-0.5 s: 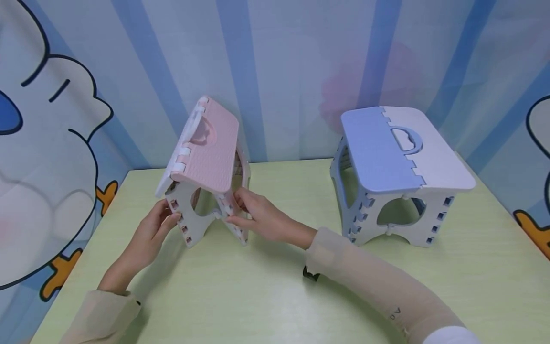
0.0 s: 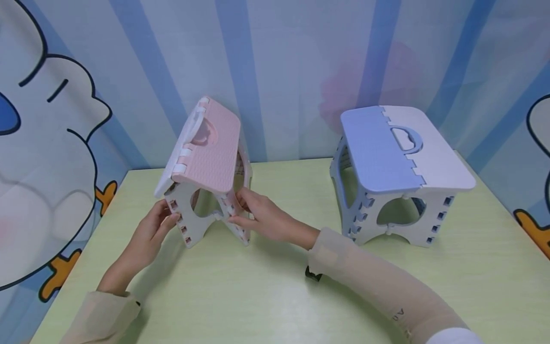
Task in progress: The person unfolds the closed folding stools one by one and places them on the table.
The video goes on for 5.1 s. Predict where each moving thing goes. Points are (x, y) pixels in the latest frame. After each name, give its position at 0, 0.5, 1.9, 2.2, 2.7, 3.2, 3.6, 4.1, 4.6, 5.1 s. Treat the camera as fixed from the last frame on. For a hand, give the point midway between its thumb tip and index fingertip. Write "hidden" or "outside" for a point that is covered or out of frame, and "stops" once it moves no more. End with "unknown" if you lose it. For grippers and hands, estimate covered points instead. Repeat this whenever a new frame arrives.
left hand: (186, 203) (186, 203) (185, 204) (186, 203) (187, 204) (182, 201) (174, 196) (165, 184) (164, 167) (184, 156)
right hand: (234, 210) (236, 209) (243, 210) (243, 210) (241, 211) (241, 204) (249, 191) (258, 164) (250, 145) (232, 139)

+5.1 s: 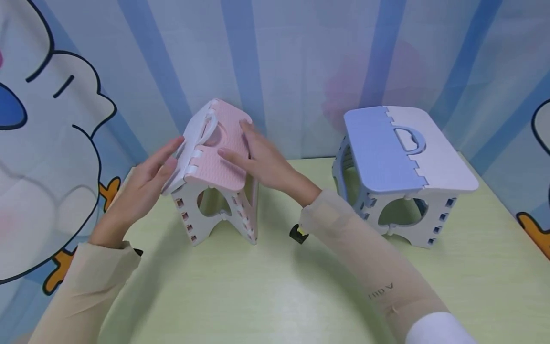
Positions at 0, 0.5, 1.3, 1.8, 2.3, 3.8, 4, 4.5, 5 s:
left hand: (188, 153) (199, 144) (201, 140) (202, 140) (202, 141) (205, 145) (206, 146) (210, 148) (212, 150)
right hand: (235, 137) (217, 133) (218, 135) (218, 136) (218, 137) (221, 139) (221, 139) (223, 141) (225, 143)

